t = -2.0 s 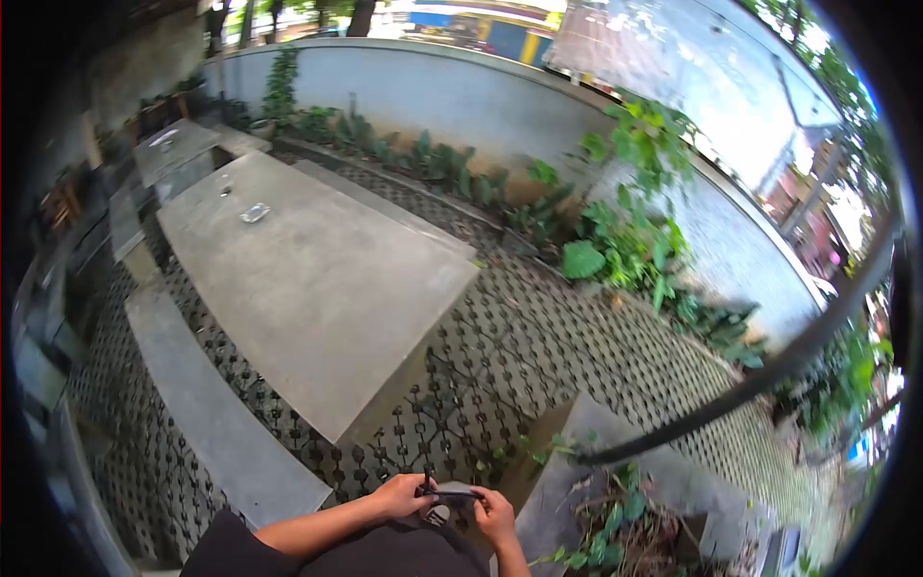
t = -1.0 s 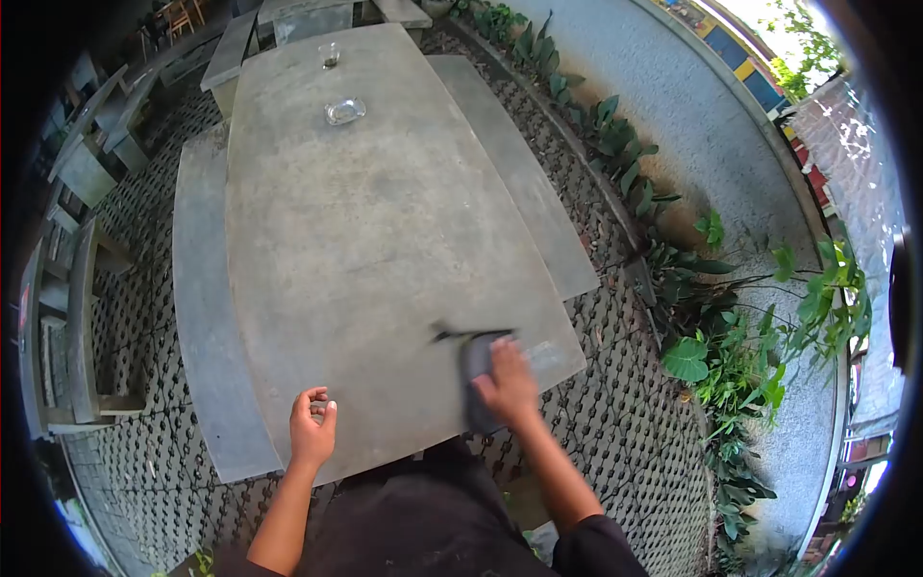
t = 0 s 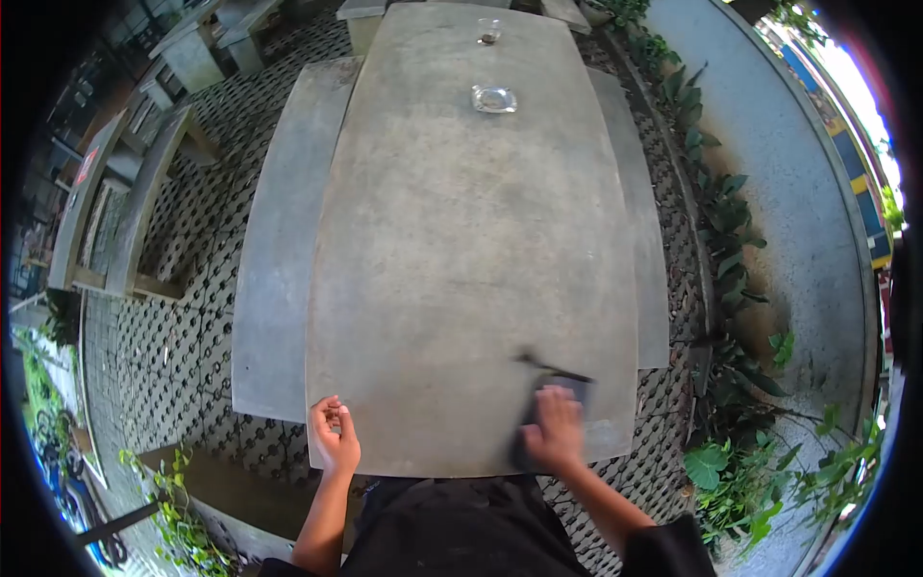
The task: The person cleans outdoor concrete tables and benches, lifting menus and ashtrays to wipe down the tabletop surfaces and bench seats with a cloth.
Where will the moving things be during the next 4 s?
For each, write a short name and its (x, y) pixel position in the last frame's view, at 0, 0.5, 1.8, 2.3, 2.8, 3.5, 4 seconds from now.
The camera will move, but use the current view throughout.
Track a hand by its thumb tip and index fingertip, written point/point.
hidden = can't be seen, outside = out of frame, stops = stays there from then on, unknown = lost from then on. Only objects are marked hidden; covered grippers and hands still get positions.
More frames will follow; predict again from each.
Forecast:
dark folded cloth: (552, 418) (412, 407) (339, 383) (598, 295) (358, 257) (317, 322) (565, 242)
left hand: (343, 408)/(335, 399) (334, 399)/(324, 387) (337, 394)/(323, 382) (324, 308)/(303, 301) (295, 323)/(294, 325) (263, 334)/(272, 335) (315, 282)/(296, 279)
right hand: (530, 430)/(545, 396) (386, 438)/(394, 398) (343, 403)/(322, 377) (581, 269)/(612, 261) (353, 270)/(350, 238) (317, 344)/(311, 310) (551, 235)/(575, 216)

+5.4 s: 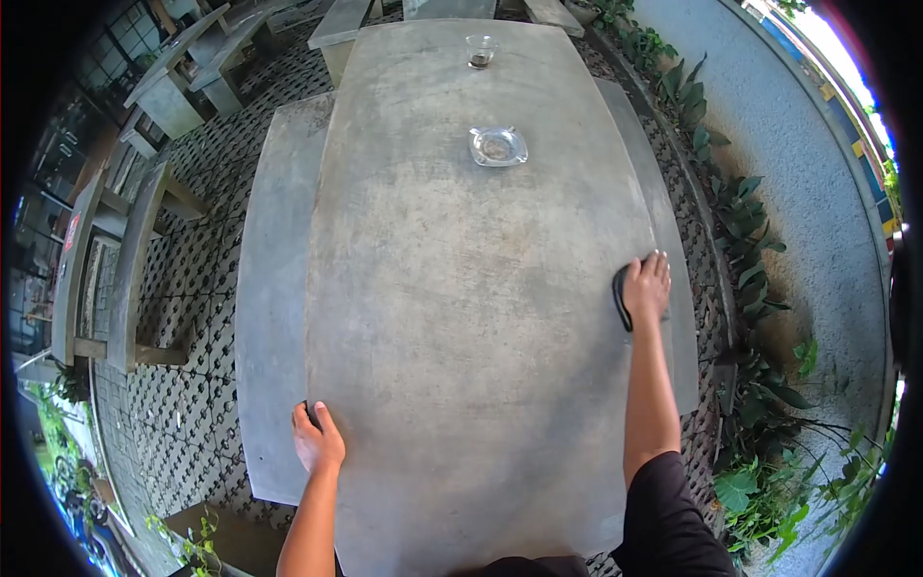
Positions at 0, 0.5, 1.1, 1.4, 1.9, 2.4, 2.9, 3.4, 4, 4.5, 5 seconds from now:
dark folded cloth: (635, 293) (313, 294) (660, 362) (658, 468) (540, 523) outside outside (179, 509) (135, 412) (111, 311) (138, 198)
left hand: (318, 404)/(306, 406) (321, 407)/(312, 409) (318, 399)/(304, 399) (299, 407)/(282, 401) (449, 562)/(414, 548) outside outside (176, 524)/(175, 518) (137, 429)/(140, 421) (106, 317)/(108, 312) (130, 209)/(133, 204)
right hand: (630, 260)/(652, 248) (287, 310)/(280, 270) (670, 332)/(669, 336) (676, 441)/(672, 447) (530, 523)/(541, 513) outside (272, 576)/(263, 570) (180, 496)/(180, 489) (126, 401)/(130, 398) (115, 311)/(119, 305) (141, 194)/(146, 189)

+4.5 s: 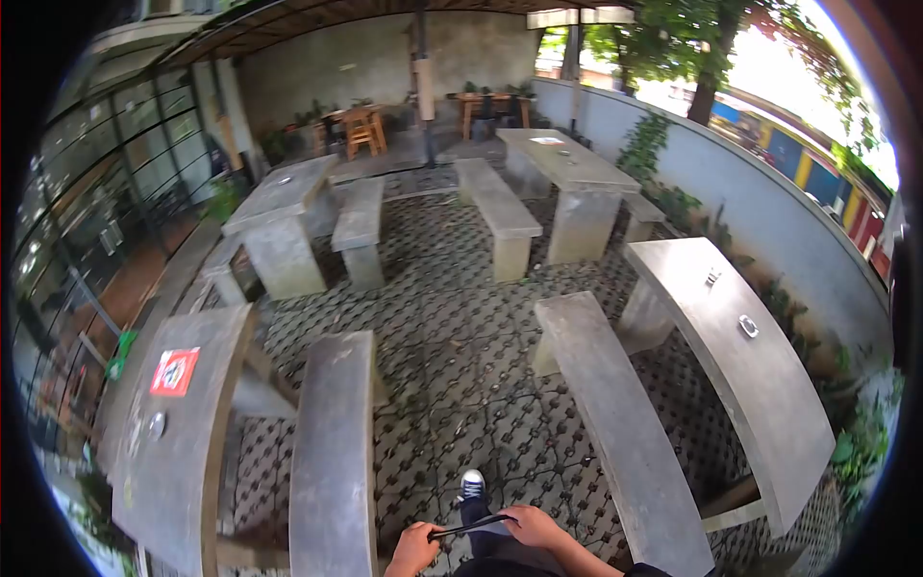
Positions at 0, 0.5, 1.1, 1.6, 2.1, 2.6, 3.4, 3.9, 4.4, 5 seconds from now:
dark folded cloth: (470, 527) (471, 377) (484, 278) (521, 238) (560, 206) (614, 212) (712, 247) (689, 298) (737, 356) (694, 338)
square glass ashtray: (748, 326) (748, 326) (748, 326) (748, 326) (748, 326) (748, 326) (748, 326) (744, 334) (749, 303) (765, 302)
left hand: (441, 539)/(441, 531) (448, 390)/(444, 385) (467, 277)/(467, 275) (516, 231)/(520, 230) (558, 198)/(559, 197) (613, 206)/(616, 209) (717, 250)/(719, 252) (740, 324)/(747, 329) (745, 295)/(747, 300) (762, 291)/(765, 297)
right hand: (505, 522)/(499, 513) (502, 374)/(498, 369) (506, 281)/(506, 280) (523, 246)/(527, 245) (566, 217)/(568, 219) (615, 216)/(618, 220) (704, 242)/(707, 244) (690, 294)/(694, 304) (744, 355)/(743, 366) (706, 342)/(699, 351)

